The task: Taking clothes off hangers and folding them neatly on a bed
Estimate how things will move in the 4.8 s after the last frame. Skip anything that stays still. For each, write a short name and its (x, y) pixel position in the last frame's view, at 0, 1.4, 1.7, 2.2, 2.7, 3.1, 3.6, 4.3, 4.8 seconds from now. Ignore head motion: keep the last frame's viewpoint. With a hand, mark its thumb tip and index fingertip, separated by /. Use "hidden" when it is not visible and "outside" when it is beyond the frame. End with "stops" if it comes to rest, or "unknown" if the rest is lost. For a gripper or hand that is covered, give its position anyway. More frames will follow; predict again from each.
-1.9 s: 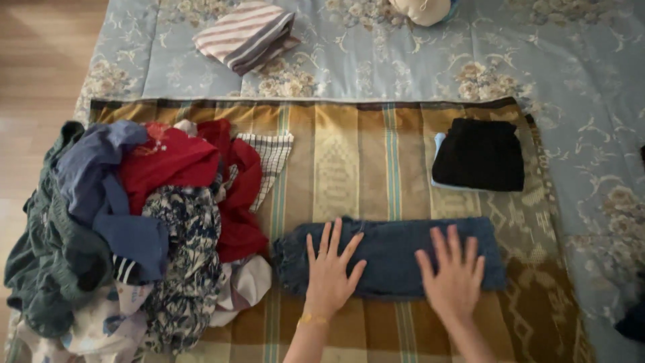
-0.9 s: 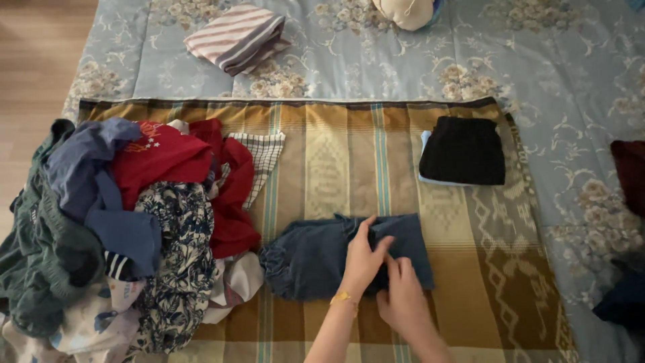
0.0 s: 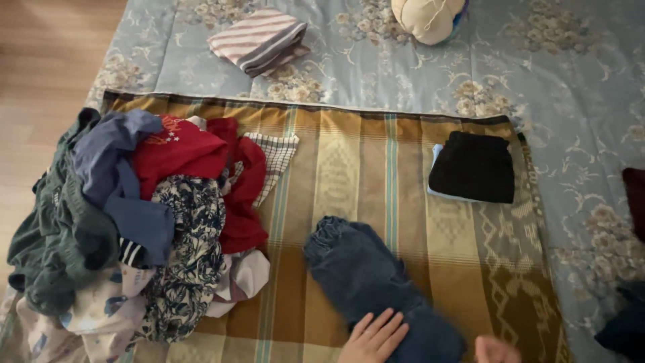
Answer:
dark blue denim pants: (381, 292) (366, 296) (373, 294) (370, 271) (362, 261) (358, 258) (457, 204) (462, 166) (481, 163)
left hand: (390, 343)/(407, 325) outside/(378, 348) (356, 329)/(351, 324) (341, 246)/(330, 280) (361, 265)/(359, 236) (359, 264)/(332, 238) (433, 186)/(411, 181) (457, 172)/(461, 146) (462, 191)/(468, 163)
right hand: (478, 332)/(489, 329) (377, 278)/(388, 262) (374, 286)/(367, 300) (380, 289)/(398, 267) (384, 265)/(401, 259) (363, 255)/(383, 231) (483, 208)/(499, 209) (470, 165)/(483, 143) (489, 168)/(508, 142)

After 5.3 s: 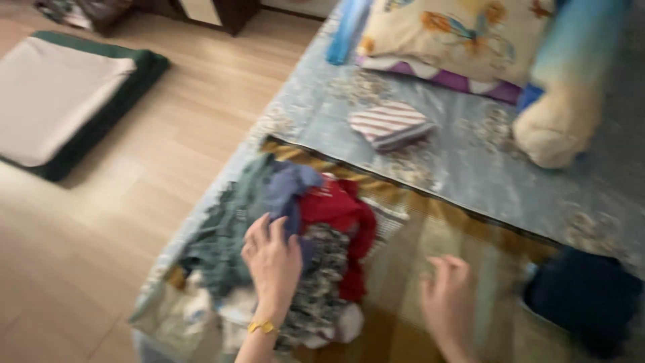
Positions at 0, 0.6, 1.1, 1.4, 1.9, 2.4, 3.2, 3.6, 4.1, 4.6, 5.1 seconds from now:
green underwear: (227, 227) (238, 209) (367, 295) (487, 333) outside (514, 300) (456, 362) (448, 349) (451, 348) (458, 350) (457, 351)
left hand: (296, 243)/(287, 223) (249, 256)/(249, 251) (274, 210)/(263, 198) (337, 250)/(324, 229) (392, 286)/(385, 271) (362, 291)/(388, 284) (387, 293)/(396, 289) (398, 293)/(378, 275) (385, 327)/(370, 333) (412, 346)/(407, 327) (433, 350)/(430, 303)
right hand: (426, 276)/(429, 261) (268, 255)/(265, 246) (445, 301)/(447, 295) outside outside outside outside outside outside outside outside/(514, 359)

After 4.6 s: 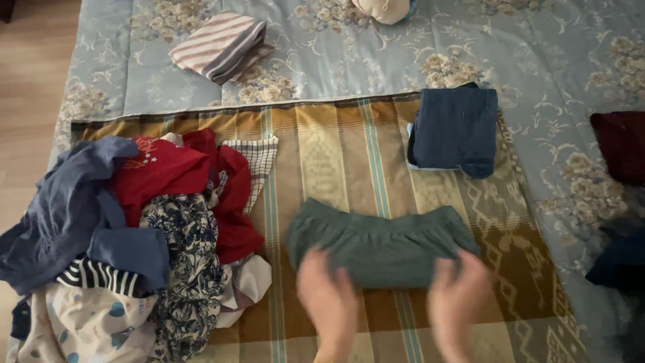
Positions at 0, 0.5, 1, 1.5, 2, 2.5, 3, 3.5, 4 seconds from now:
green underwear: (381, 248) (381, 249) (378, 246) (394, 240) (364, 249) (367, 255) (358, 250) (364, 257) (462, 231)
left hand: (339, 270)/(328, 256) (358, 263)/(339, 221) (374, 278)/(359, 231) (344, 278)/(336, 256) (310, 289)/(312, 280) (348, 256)/(346, 229) (350, 252)/(341, 224) (343, 253)/(333, 247) (435, 231)/(409, 205)
right hand: (439, 259)/(450, 258) (404, 264)/(428, 228) (396, 273)/(394, 234) (356, 275)/(350, 230) (415, 247)/(421, 241) (399, 236)/(404, 235) (355, 244)/(356, 222) (402, 232)/(402, 226) (502, 215)/(522, 196)

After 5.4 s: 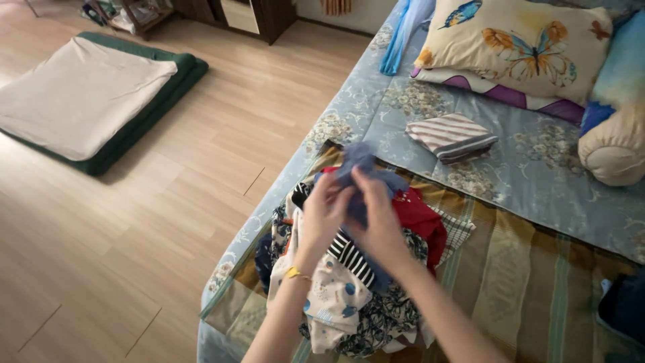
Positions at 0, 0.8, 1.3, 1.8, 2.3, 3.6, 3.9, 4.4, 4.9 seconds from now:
slate blue underwear: (358, 182) outside outside (586, 307) outside (489, 357) (514, 356) (491, 362) outside
left hand: (349, 189)/(342, 183) (546, 284)/(551, 248) (530, 342)/(504, 316) (450, 304)/(478, 299) (403, 361)/(409, 354) outside/(482, 334) outside/(482, 332) outside/(437, 352) outside/(422, 362)
right hand: (348, 219)/(352, 174) outside outside outside outside outside/(509, 360) outside/(539, 356) outside/(467, 346) outside

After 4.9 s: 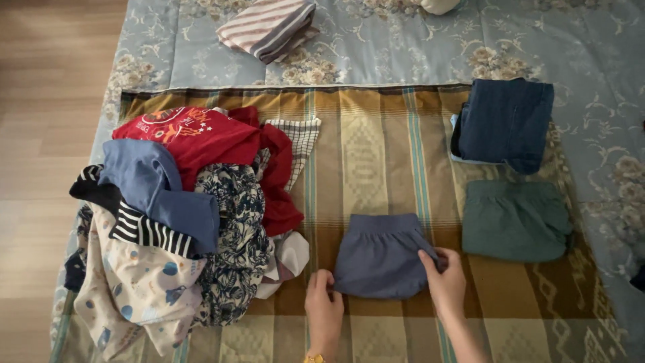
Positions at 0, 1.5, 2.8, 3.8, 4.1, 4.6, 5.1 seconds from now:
slate blue underwear: (384, 257) (414, 251) (513, 221) hidden hidden hidden (510, 218)
red printed T-shirt: (190, 136) (190, 136) (190, 136) (190, 136) (190, 136) (196, 145) (301, 85)
medium blue cotton garment: (159, 190) (159, 190) (159, 190) (174, 177) (119, 194) (181, 216) (124, 208)
left hand: (331, 296)/(332, 285) (402, 251)/(381, 229) (510, 212)/(507, 184) (175, 245)/(161, 216) (188, 253)/(183, 220) (185, 255)/(185, 236) (201, 224)/(177, 203)
right hand: (424, 251)/(435, 253) (443, 243)/(445, 231) (513, 211)/(522, 185) (216, 209)/(237, 199) (150, 220)/(162, 221) (238, 168)/(224, 156) outside

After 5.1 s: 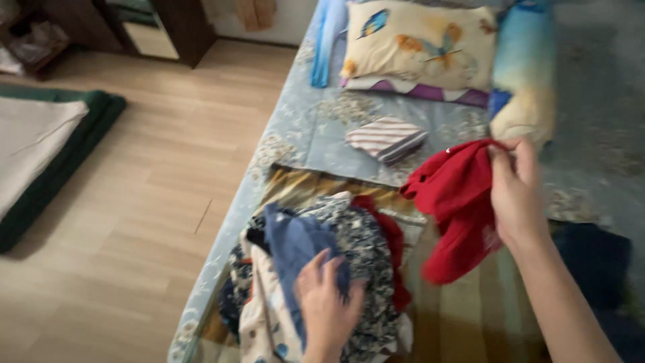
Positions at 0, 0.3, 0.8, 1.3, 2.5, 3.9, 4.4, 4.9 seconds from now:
red printed T-shirt: (462, 202) (496, 244) (572, 316) (609, 308) (456, 327) (481, 326) stops
medium blue cotton garment: (302, 257) (309, 266) (309, 266) (309, 266) (309, 266) (293, 266) (291, 270) (276, 269)
pile of mixed clothes: (317, 277) (317, 277) (317, 277) (317, 277) (317, 277) (298, 285) (299, 280) (298, 277)
left hand: (360, 285)/(345, 263) (508, 262)/(516, 216) (581, 339)/(611, 283) (529, 238)/(550, 239) outside (290, 283)/(247, 266) outside/(417, 346) unknown
right hand: (496, 149)/(493, 153) (522, 188)/(516, 198) (592, 257)/(588, 233) outside/(644, 272) outside (362, 263)/(369, 248) (370, 235)/(359, 241) (381, 245)/(382, 245)

